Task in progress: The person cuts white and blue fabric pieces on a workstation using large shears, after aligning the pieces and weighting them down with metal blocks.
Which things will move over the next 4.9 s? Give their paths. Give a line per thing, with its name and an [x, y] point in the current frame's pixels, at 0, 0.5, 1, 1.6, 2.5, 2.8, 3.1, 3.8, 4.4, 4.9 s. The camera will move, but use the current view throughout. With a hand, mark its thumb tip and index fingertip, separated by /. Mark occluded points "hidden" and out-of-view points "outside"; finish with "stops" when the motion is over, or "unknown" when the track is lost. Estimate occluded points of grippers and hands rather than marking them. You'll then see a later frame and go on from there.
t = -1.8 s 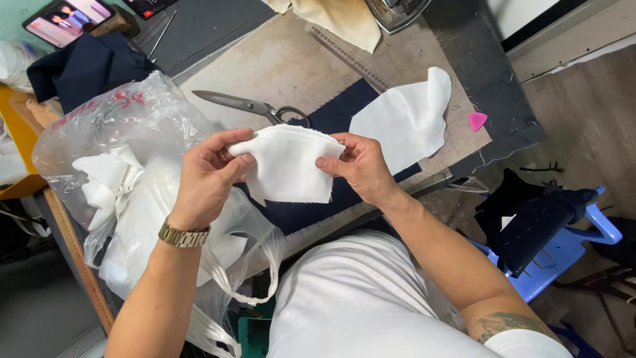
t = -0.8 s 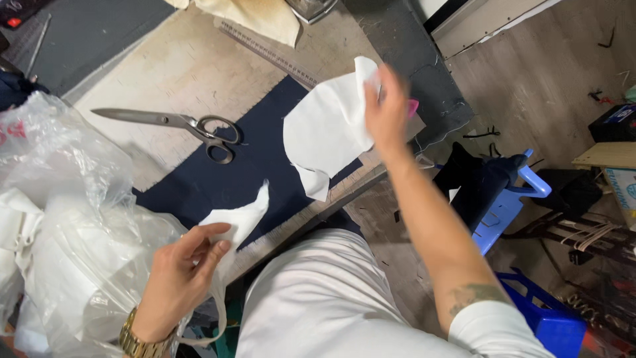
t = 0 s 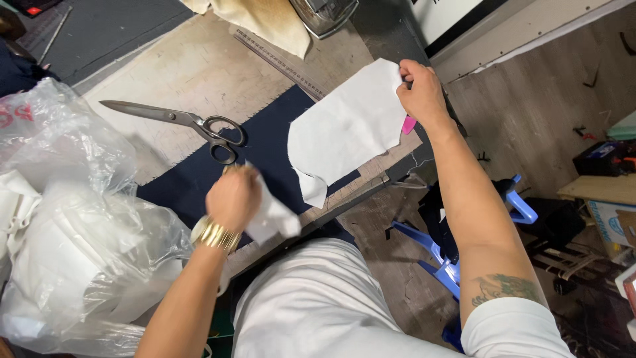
small white fabric piece: [270, 214] [288, 164] [298, 173] [240, 187] [58, 269] [43, 279] [143, 208] [166, 207] [294, 195] outside
small white fabric piece: [270, 214] [290, 164] [301, 172] [241, 183] [199, 173] [303, 165] [263, 204] [329, 153] [328, 138] [208, 113]
long white fabric piece: [344, 124] [359, 141] [373, 134] [373, 134] [373, 134] [373, 134] [373, 134] [373, 134] [376, 125] [236, 108]
bunch of white fabric scraps: [14, 209] [14, 209] [14, 209] [14, 209] [14, 209] [14, 209] [14, 209] [14, 209] [14, 209] [14, 192]
left hand: [251, 181]/[258, 177] [305, 170]/[303, 170] [294, 180]/[302, 171] [189, 197]/[187, 173] [4, 311]/outside [27, 293]/outside [132, 224]/[125, 203] [138, 225]/[124, 205] [301, 213]/[306, 184] [39, 217]/outside
right hand: [407, 87]/[398, 75] [421, 91]/[416, 78] [445, 94]/[452, 77] [256, 179]/[251, 155] [240, 158]/[228, 140] [320, 151]/[317, 148] [307, 172]/[286, 164] [364, 137]/[349, 145] [345, 146]/[356, 124] [237, 99]/[209, 80]

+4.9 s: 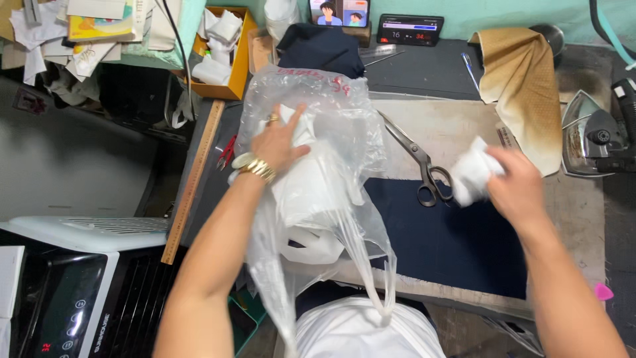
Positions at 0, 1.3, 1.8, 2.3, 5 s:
small white fabric piece: [473, 171] hidden [376, 135] stops
long white fabric piece: [475, 177] [417, 93] stops
clear plastic bag with red lettering: [318, 109] [319, 131] [198, 100] [10, 238] [176, 170]
left hand: [310, 152]/[305, 107] [261, 112]/[264, 103] [105, 166]/[100, 181] outside [214, 150]/[215, 154]
right hand: [491, 174]/[485, 150] [263, 200]/[258, 178] [167, 13]/[182, 15] outside [498, 226]/[502, 210]

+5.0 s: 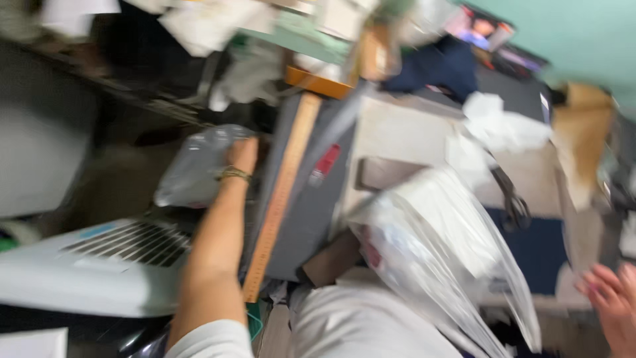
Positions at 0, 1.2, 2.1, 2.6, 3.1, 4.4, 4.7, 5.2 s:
clear plastic bag with red lettering: [199, 167] [236, 157] stops
translucent white plastic bag with handles: [432, 244] [473, 259] [451, 282] [451, 282] [469, 264] [99, 206] [182, 184] [210, 198]
long white interfacing strips: hidden [484, 238] [545, 308] [514, 219] [529, 161] [537, 172] stops
left hand: [253, 145]/[252, 150] [436, 332]/[432, 337] outside/[612, 355] unknown
right hand: [623, 281]/[618, 266] [493, 329]/[469, 313] outside [593, 353]/[544, 293] outside [548, 230]/[538, 226] [526, 254]/[518, 254] [535, 283]/[527, 276]

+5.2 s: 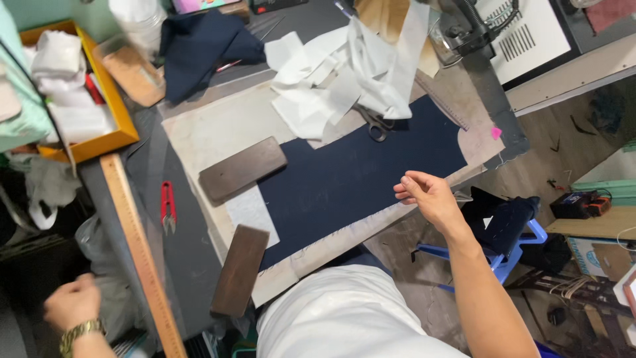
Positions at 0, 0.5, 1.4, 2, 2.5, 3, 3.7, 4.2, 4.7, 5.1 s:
long white interfacing strips: [378, 72] [382, 66] [382, 111] [367, 125] [362, 119] [367, 117] [369, 114] [369, 114] [389, 113] [410, 124]
shiny rectangular metal block: [242, 169] [242, 169] [242, 169] [242, 169] [237, 169] [248, 165] [261, 157] [291, 230] [308, 233] [308, 233]
dark brown rectangular metal block: [240, 271] [240, 271] [240, 271] [244, 262] [200, 280] [207, 272] stops
left hand: [87, 274]/[84, 279] [329, 106]/[329, 97] [345, 230]/[342, 228] [271, 250]/[252, 234] [234, 251]/[237, 246] [280, 231]/[278, 224] [264, 183]/[237, 148] [291, 236]/[275, 232] [368, 203]/[367, 210] [427, 191]/[423, 184]
right hand: [404, 177]/[404, 173] [390, 112]/[407, 99] [360, 165]/[353, 161] [372, 165]/[373, 172] [261, 168]/[256, 154] [323, 201]/[318, 193] [371, 172]/[365, 167] [399, 136]/[400, 137] [396, 214]/[377, 181] [460, 115]/[460, 103]

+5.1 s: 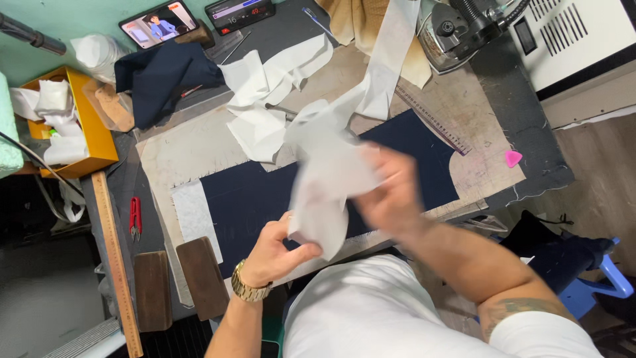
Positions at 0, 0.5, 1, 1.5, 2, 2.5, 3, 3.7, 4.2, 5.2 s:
long white interfacing strips: [328, 164] [354, 201] [302, 183] [250, 198] [310, 198] [282, 205] [263, 229] [276, 259] [253, 238] [290, 216]
left hand: [322, 249]/[317, 241] [217, 302]/[224, 300] [120, 317]/[117, 314] [61, 332]/[65, 332] [247, 204]/[239, 198] [210, 233]/[215, 227] [162, 310]/[164, 289] [244, 289]/[251, 288] [216, 234]/[216, 236] [252, 232]/[242, 222]
right hand: [338, 172]/[341, 156] [443, 131]/[443, 130] [407, 93]/[404, 91] [343, 103]/[346, 99] [383, 115]/[391, 114] [312, 179]/[320, 170] [375, 230]/[382, 227] [338, 233]/[343, 238] [328, 226]/[329, 225] [352, 188]/[364, 171]

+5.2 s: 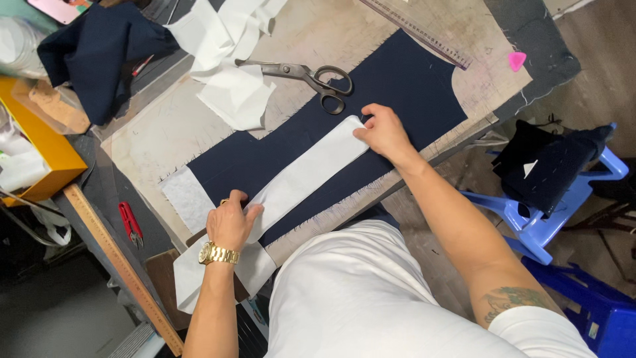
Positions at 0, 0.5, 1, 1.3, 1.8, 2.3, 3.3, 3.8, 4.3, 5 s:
long white interfacing strips: [293, 181] [300, 176] [300, 177] [299, 176] [246, 221] [205, 198] [205, 195] [179, 188] [183, 184] [188, 185]
left hand: [259, 207]/[245, 200] [251, 206]/[246, 212] [256, 203]/[246, 207] [255, 203]/[249, 210] [189, 252]/[187, 258] [156, 224]/[158, 227] [160, 219]/[161, 222] [133, 211]/[135, 214] [136, 207]/[137, 210] [144, 205]/[144, 207]
right hand: [354, 134]/[361, 112] [364, 130]/[373, 109] [366, 126]/[374, 108] [367, 127]/[374, 108] [322, 157]/[328, 139] [285, 145]/[284, 131] [279, 148]/[300, 130] [264, 147]/[273, 131] [265, 144]/[273, 128] [268, 142]/[275, 128]

